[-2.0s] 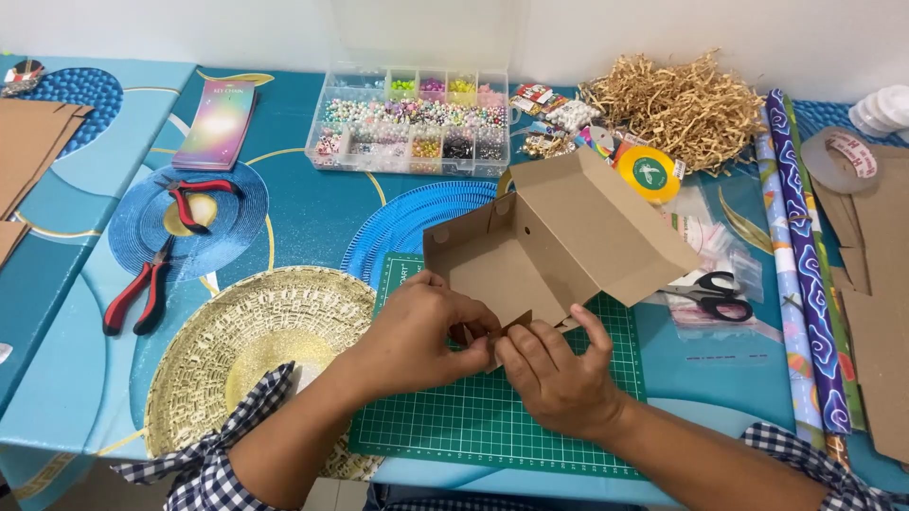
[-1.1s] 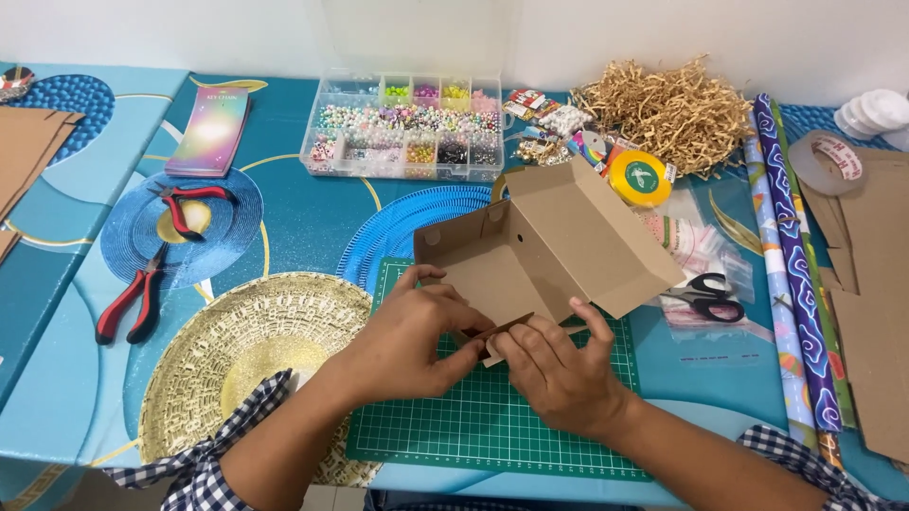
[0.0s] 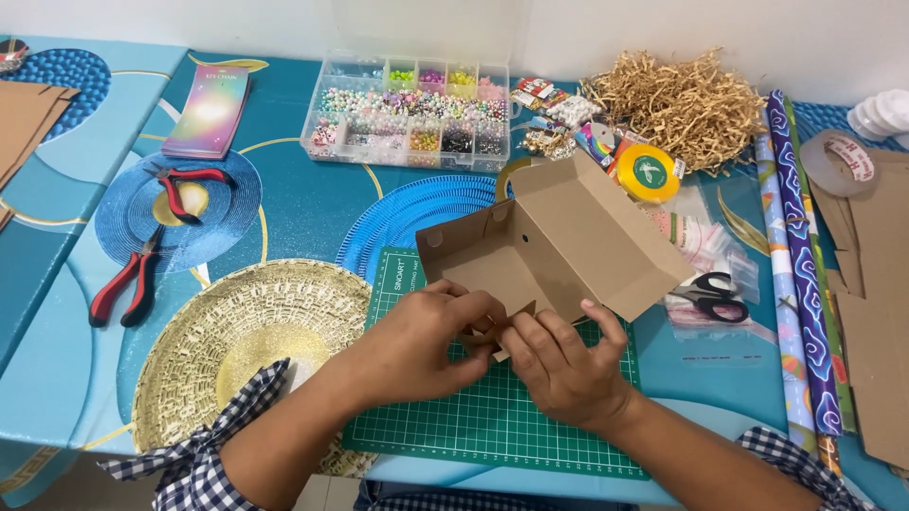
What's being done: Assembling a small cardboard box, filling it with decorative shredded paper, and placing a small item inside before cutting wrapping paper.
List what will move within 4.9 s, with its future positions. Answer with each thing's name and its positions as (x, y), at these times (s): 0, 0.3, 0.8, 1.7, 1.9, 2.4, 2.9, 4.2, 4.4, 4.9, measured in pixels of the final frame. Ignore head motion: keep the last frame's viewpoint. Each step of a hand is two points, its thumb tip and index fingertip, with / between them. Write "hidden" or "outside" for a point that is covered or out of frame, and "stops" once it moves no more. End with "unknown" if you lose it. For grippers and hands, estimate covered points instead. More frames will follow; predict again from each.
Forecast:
small brown cardboard box: (544, 248) (542, 248) (538, 245) (519, 229) (513, 237) (515, 240) (519, 239) (529, 236) stops
left hand: (487, 352)/(495, 330) (493, 340)/(504, 330) (492, 343)/(507, 349) (495, 343)/(501, 335) (491, 346)/(497, 331) (487, 346)/(493, 325) (485, 393)/(486, 355) (493, 315)/(501, 318) (488, 318)/(499, 314) (500, 329)/(506, 316)
right hand: (513, 340)/(507, 328) (510, 340)/(502, 329) (514, 344)/(510, 335) (513, 341)/(510, 339) (499, 345)/(499, 340) (493, 343)/(497, 339) (498, 341)/(498, 335) (546, 297)/(545, 285) (546, 296)/(542, 290) (541, 322)/(538, 299)

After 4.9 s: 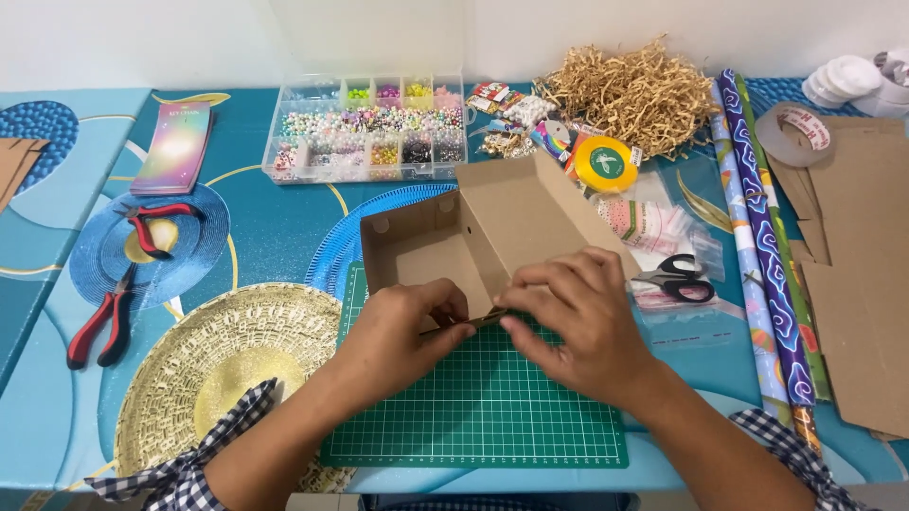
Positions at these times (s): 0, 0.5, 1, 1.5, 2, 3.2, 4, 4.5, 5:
small brown cardboard box: (487, 240) (490, 239) (480, 235) (466, 241) (465, 256) (465, 271) (465, 273) (458, 275) (455, 271)
left hand: (466, 332)/(471, 319) (524, 296)/(508, 297) (485, 296)/(484, 308) (479, 306)/(484, 313) (472, 310)/(471, 329) (479, 322)/(486, 336) (481, 324)/(485, 328) (473, 334)/(476, 342) (471, 335)/(466, 342)
right hand: (502, 321)/(496, 300) (495, 331)/(506, 324) (509, 328)/(494, 322) (514, 335)/(491, 322) (503, 334)/(497, 341) (500, 336)/(493, 337) (507, 333)/(493, 336) (497, 343)/(502, 352) (480, 343)/(484, 328)

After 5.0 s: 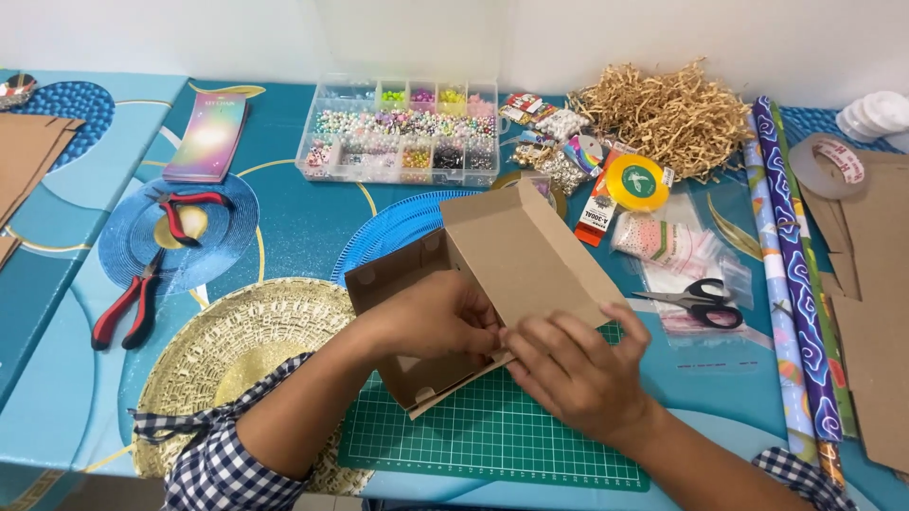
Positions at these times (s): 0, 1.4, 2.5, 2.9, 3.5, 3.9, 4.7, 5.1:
small brown cardboard box: (486, 280) (510, 284) (493, 260) (492, 249) (493, 258) (484, 272) (499, 277) (491, 301)
left hand: (497, 346)/(493, 352) (435, 383)/(433, 374) (433, 256)/(439, 237) (401, 218)/(431, 209) (435, 250)/(436, 225) (411, 224)/(422, 196) (415, 199)/(425, 190) (429, 233)/(433, 216)
right hand: (507, 355)/(512, 339) (557, 303)/(559, 304) (555, 278)/(575, 309) (574, 210)/(570, 227) (495, 173)/(515, 98) (446, 147)/(411, 140) (474, 145)/(448, 151) (455, 204)/(437, 202)

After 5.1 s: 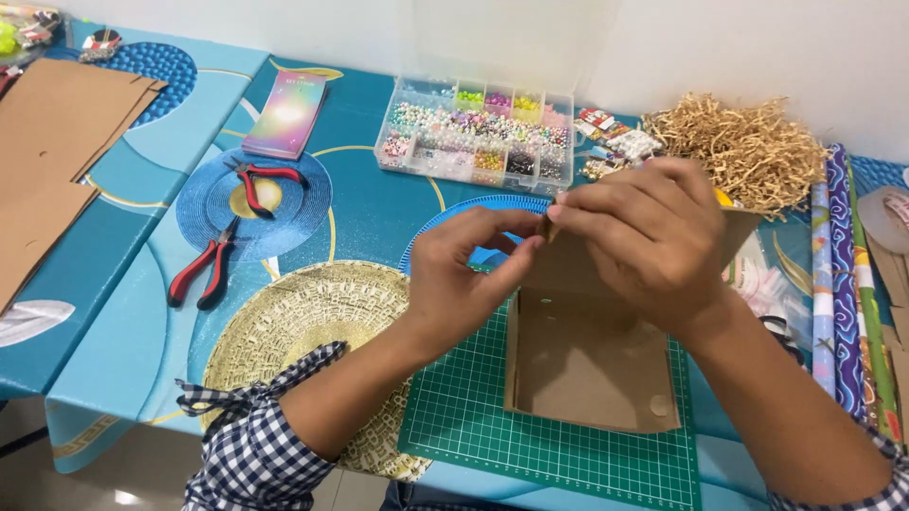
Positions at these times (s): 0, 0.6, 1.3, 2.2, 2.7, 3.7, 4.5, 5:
small brown cardboard box: (596, 315) (614, 337) (638, 348) (637, 348) (641, 348) (644, 347) (649, 323) (665, 317)
left hand: (534, 240)/(541, 224) (580, 303)/(575, 286) (581, 307)/(586, 284) (578, 303)/(563, 310) (581, 311)/(565, 317) (586, 318)/(573, 320) (610, 360)/(583, 276) (589, 302)/(606, 290)
right hand: (581, 217)/(555, 211) (617, 313)/(625, 289) (626, 304)/(628, 295) (607, 315)/(613, 306) (610, 319)/(619, 310) (618, 320)/(615, 316) (603, 310)/(587, 277) (600, 308)/(597, 278)

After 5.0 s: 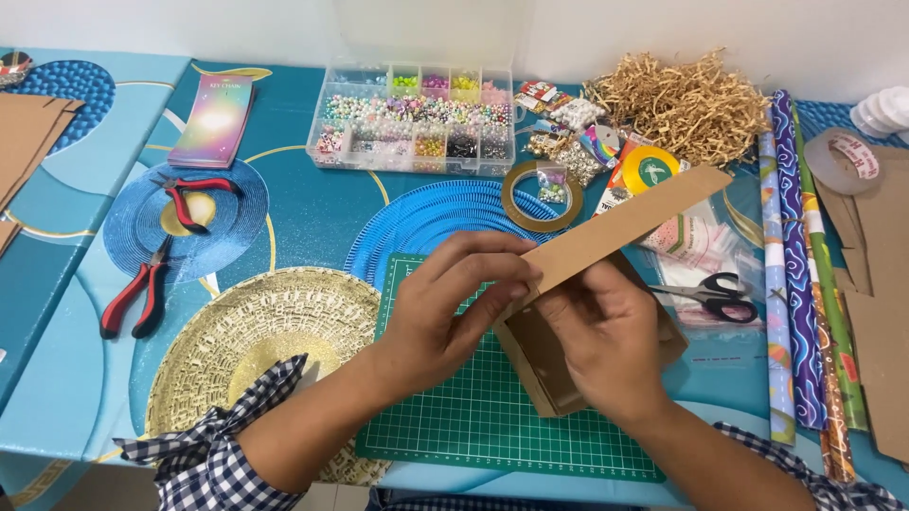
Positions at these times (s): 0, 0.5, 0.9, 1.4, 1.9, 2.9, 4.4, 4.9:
small brown cardboard box: (596, 291) (588, 275) (566, 264) (512, 290) (536, 282) (555, 281) (529, 275) (524, 272)
left hand: (513, 286)/(530, 272) (541, 313)/(536, 253) (474, 248)/(471, 201) (406, 212)/(416, 173) (501, 207)/(455, 122) (613, 326)/(574, 296) (608, 294)/(592, 286) (601, 288)/(603, 280)
right hand: (538, 289)/(534, 258) (541, 279)/(538, 269) (591, 260)/(594, 254) (584, 260)/(592, 257) (626, 252)/(608, 225) (645, 280)/(655, 270) (634, 277)/(634, 272) (633, 277)/(631, 276)

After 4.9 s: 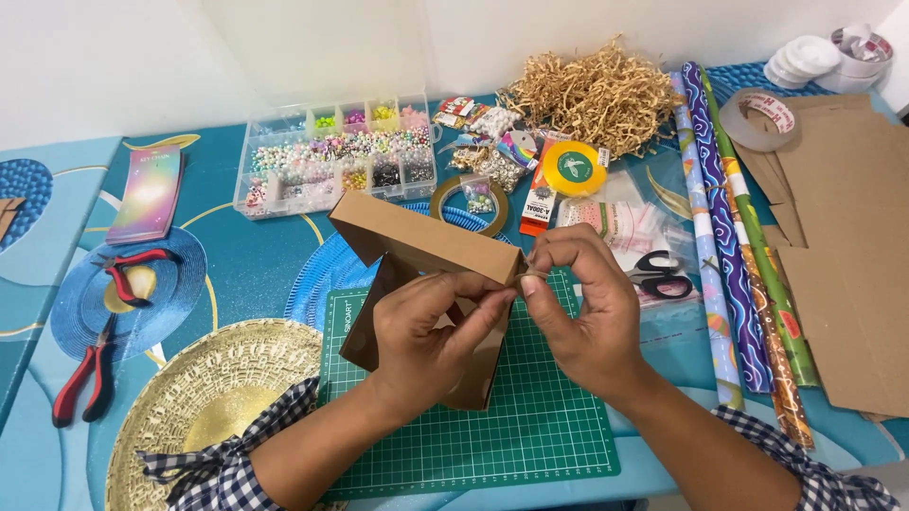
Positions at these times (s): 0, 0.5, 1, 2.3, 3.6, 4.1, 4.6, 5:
small brown cardboard box: (426, 292) (424, 293) (425, 293) (415, 294) (410, 283) (412, 283) (427, 272) (431, 289)
left hand: (502, 295)/(500, 287) (503, 298)/(501, 291) (506, 298)/(504, 288) (500, 284)/(500, 276) (500, 279)/(502, 256) (496, 278)/(502, 258) (511, 294)/(500, 284) (449, 211)/(460, 194)
right hand: (530, 278)/(533, 277) (531, 275)/(536, 277) (531, 279)/(532, 281) (519, 279)/(519, 280) (517, 279)/(515, 276) (518, 273)/(516, 269) (537, 257)/(542, 248) (520, 275)/(530, 258)

